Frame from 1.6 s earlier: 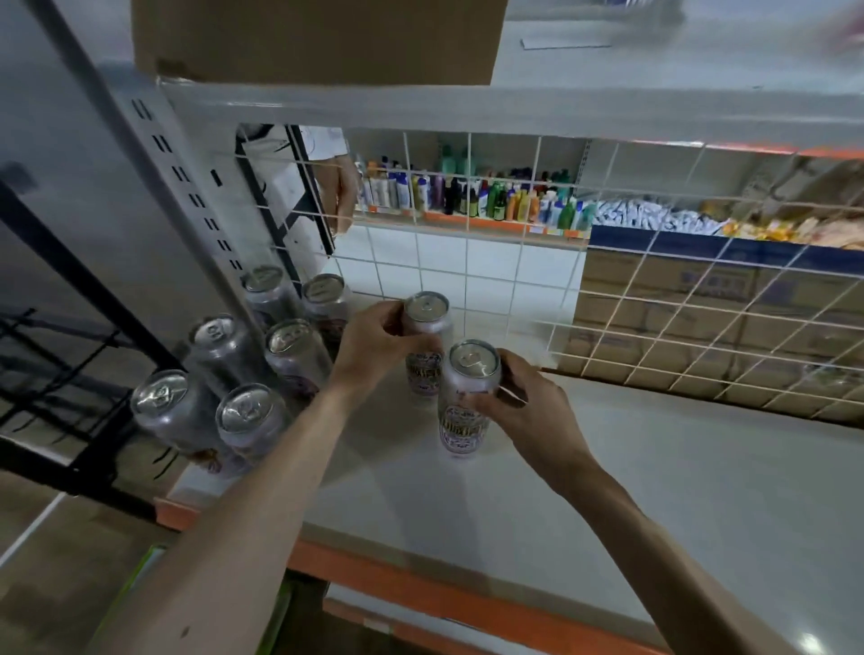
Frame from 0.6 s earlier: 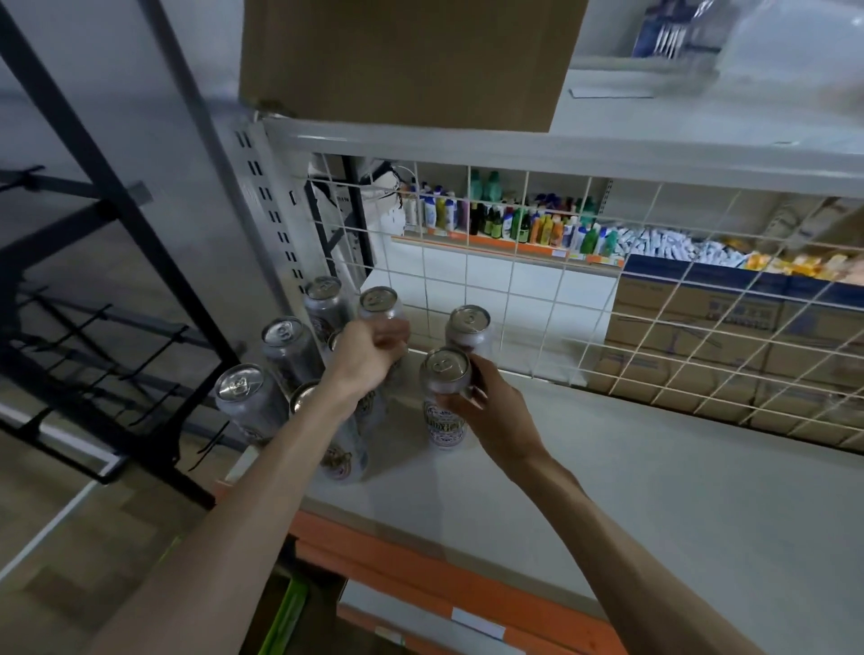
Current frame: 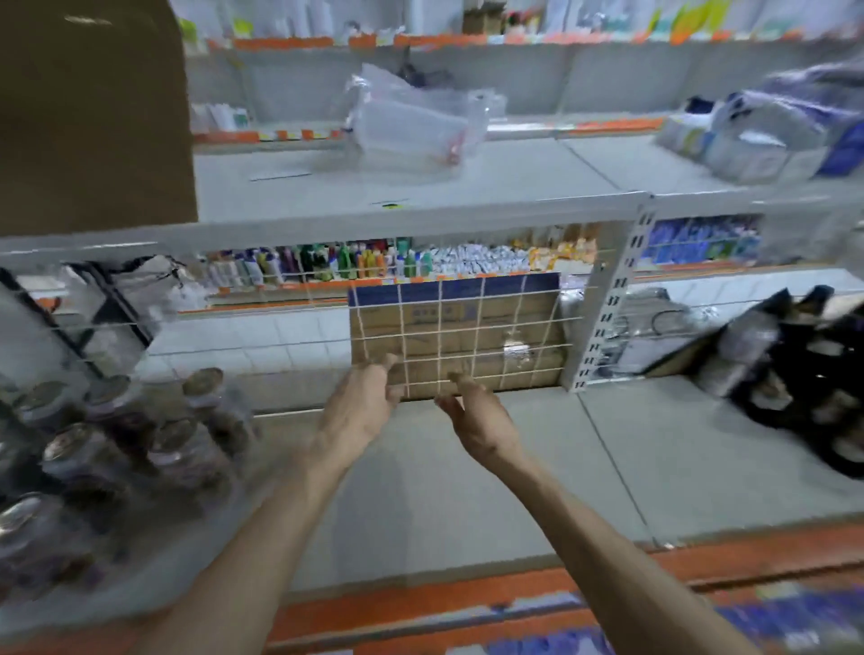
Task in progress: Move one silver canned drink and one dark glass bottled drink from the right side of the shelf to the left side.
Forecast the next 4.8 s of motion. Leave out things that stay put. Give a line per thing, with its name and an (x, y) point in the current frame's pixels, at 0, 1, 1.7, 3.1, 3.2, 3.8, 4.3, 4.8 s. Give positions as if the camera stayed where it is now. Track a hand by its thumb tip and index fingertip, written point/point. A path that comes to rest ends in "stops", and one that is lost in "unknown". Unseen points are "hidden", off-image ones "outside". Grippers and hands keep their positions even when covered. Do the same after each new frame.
silver drink can: (737, 351) (737, 351) (735, 351) hidden hidden (186, 522) (149, 527) (147, 532)
dark glass bottle with blue cap: hidden (839, 368) (844, 362) hidden hidden (312, 446) (278, 415) (260, 412)
left hand: (397, 389)/(398, 357) (762, 366)/(767, 327) (776, 343)/(752, 319) unknown
right hand: (439, 394)/(449, 375) (854, 401)/(861, 391) (847, 344)/(861, 332) unknown

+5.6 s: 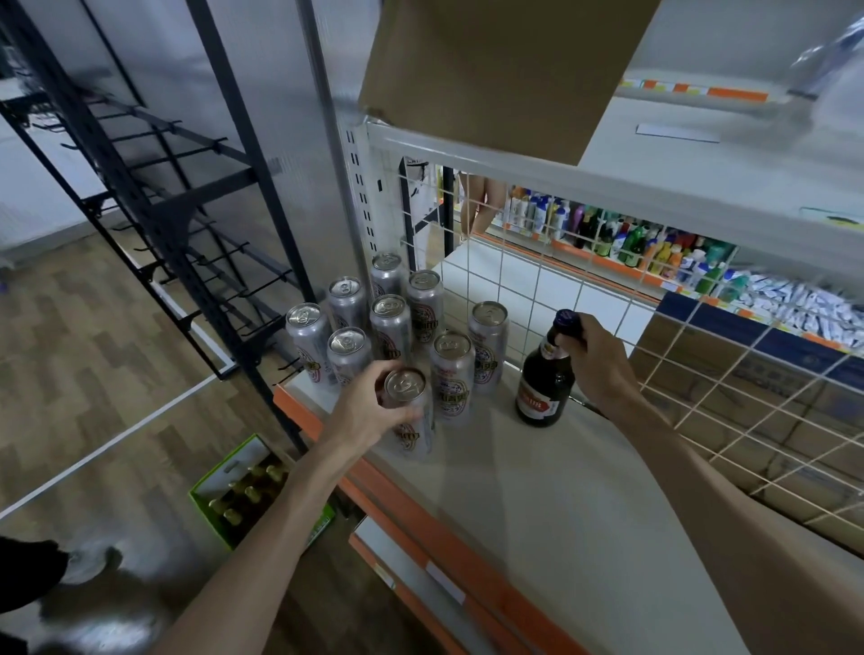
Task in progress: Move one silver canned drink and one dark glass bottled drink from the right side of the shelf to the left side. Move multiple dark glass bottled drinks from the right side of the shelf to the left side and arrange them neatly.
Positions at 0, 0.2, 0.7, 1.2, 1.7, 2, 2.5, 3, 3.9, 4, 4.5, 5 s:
silver drink can: (408, 409) (408, 408) (396, 389) stops
dark glass bottle with red cap: hidden hidden hidden hidden hidden hidden outside (829, 630) (478, 459) (471, 457) (454, 451) (456, 451)
dark glass bottle with green cap: hidden hidden hidden hidden hidden hidden outside outside (569, 438) (552, 428) (509, 413) (509, 409)
left hand: (427, 411)/(404, 367) (434, 405)/(403, 356) (794, 557)/(768, 519) outside unknown
right hand: (563, 334)/(564, 322) (570, 339)/(578, 317) outside unknown

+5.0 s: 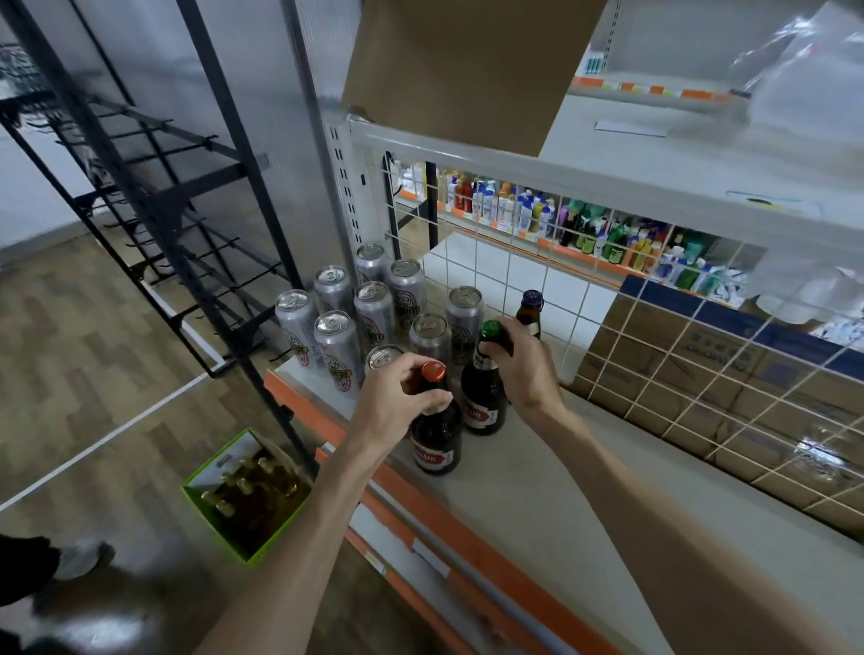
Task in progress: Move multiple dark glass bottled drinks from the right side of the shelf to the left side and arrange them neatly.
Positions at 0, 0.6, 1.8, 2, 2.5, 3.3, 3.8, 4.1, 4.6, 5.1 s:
dark glass bottle with green cap: (483, 385) (469, 361) stops
dark glass bottle with blue cap: hidden hidden outside outside outside outside outside outside (772, 600) (654, 530)
dark glass bottle with orange cap: hidden hidden outside outside outside outside outside outside outside (759, 528)
left hand: (447, 398)/(438, 373) (562, 383)/(555, 345) outside outside outside outside outside outside (811, 558)/(796, 540) (682, 495)/(667, 472)
right hand: (486, 341)/(485, 339) (617, 422)/(609, 408) outside outside outside outside outside outside outside (812, 491)/(828, 495)

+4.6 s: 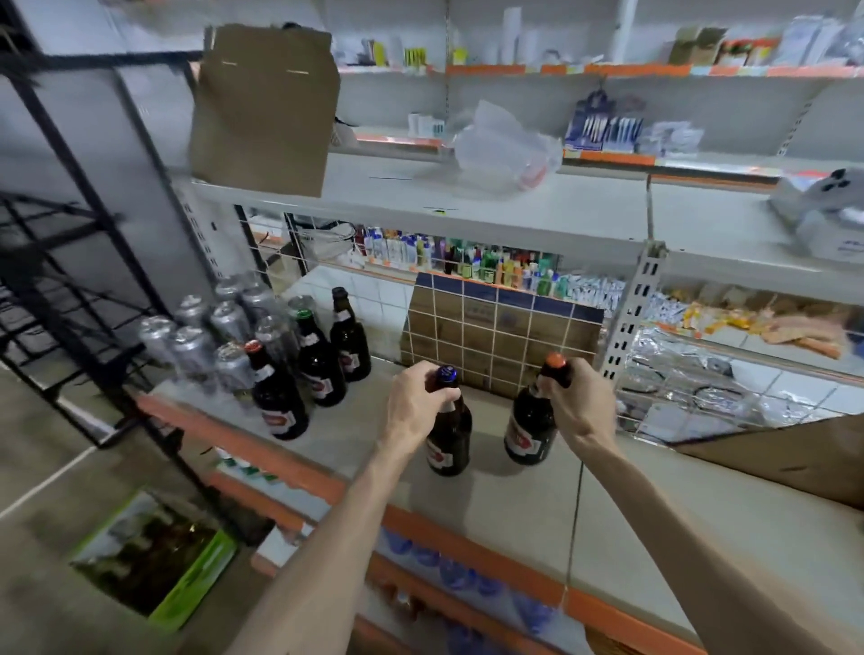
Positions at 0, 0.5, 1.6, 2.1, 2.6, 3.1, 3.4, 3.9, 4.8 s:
dark glass bottle with blue cap: (448, 425) (402, 412) (347, 387) (355, 384) stops
dark glass bottle with orange cap: (533, 415) (474, 403) (394, 363) (392, 355) stops
left hand: (456, 393)/(447, 385) (400, 380)/(393, 370) (341, 350)/(336, 343) (351, 347)/(348, 338) (358, 348)/(352, 339) (361, 353)/(351, 338) (365, 328)/(353, 315) (475, 337)/(473, 309) outside
right hand: (547, 377)/(556, 376) (472, 364)/(481, 365) (386, 324)/(390, 324) (385, 317)/(388, 315) (384, 318)/(389, 316) (380, 324)/(393, 314) (398, 325)/(406, 316) (513, 344)/(513, 329) outside

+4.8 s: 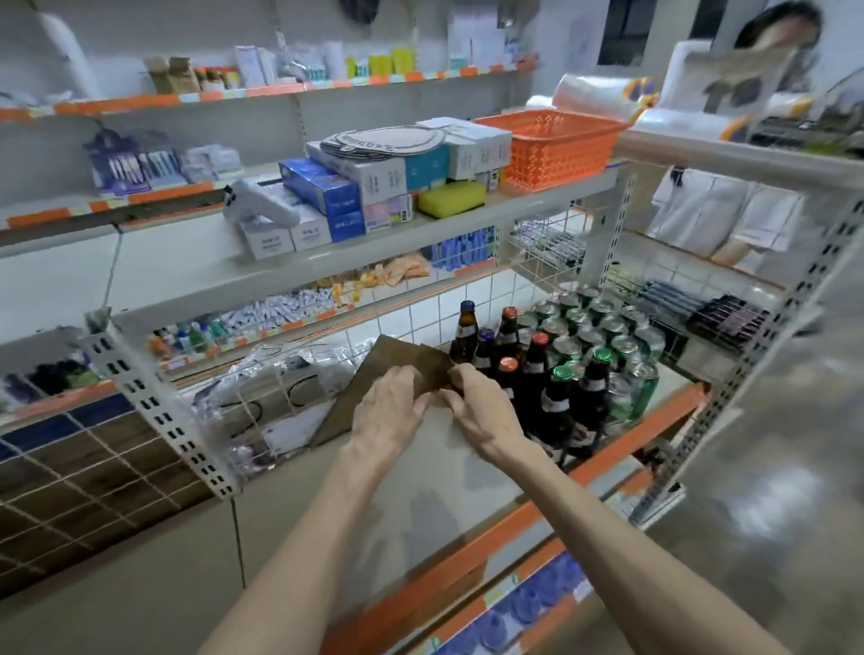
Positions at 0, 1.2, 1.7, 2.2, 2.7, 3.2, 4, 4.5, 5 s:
dark glass bottle with orange cap: (506, 385) (519, 409) (523, 402) (527, 406) (540, 424) (504, 456) outside outside outside
dark glass bottle with green cap: (553, 412) (565, 417) (574, 408) (585, 411) (593, 414) (560, 412) (323, 565) outside outside
left hand: (427, 393)/(418, 379) (526, 380)/(509, 353) (517, 389)/(511, 368) (520, 390)/(503, 377) (526, 404)/(505, 396) (469, 411)/(446, 430) (145, 626)/outside outside outside
right hand: (443, 388)/(449, 376) (559, 386)/(575, 367) (557, 392)/(565, 374) (557, 394)/(559, 378) (561, 392)/(562, 382) (521, 384)/(509, 372) (285, 508)/(281, 502) (108, 588)/(99, 575) outside

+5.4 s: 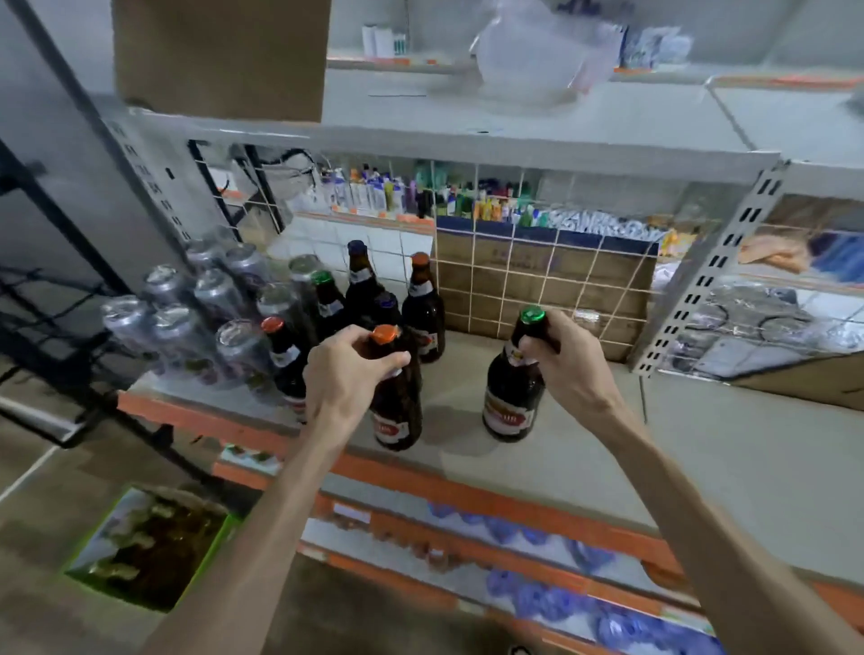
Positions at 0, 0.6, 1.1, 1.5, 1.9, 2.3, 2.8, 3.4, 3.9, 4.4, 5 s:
dark glass bottle with orange cap: (394, 394) (381, 396) (377, 397) (376, 399) (381, 404) (372, 405) (371, 401) (369, 411) (369, 411) hidden hidden
dark glass bottle with green cap: (514, 381) (489, 366) (484, 328) (480, 318) (481, 322) (481, 323) (481, 322) (477, 333) (477, 333) (477, 333) hidden
left hand: (410, 352)/(383, 348) (394, 356)/(370, 349) (388, 364)/(368, 355) (384, 369)/(366, 356) (390, 376)/(372, 361) (378, 374)/(360, 361) (376, 374)/(359, 359) (387, 367)/(364, 332) (710, 485)/(704, 480) outside outside
right hand: (529, 342)/(526, 334) (489, 325)/(488, 318) (483, 286)/(480, 276) (480, 279)/(477, 266) (481, 287)/(476, 272) (477, 291)/(477, 276) (481, 290)/(482, 278) (550, 372)/(574, 350) (812, 524)/(822, 505) outside outside

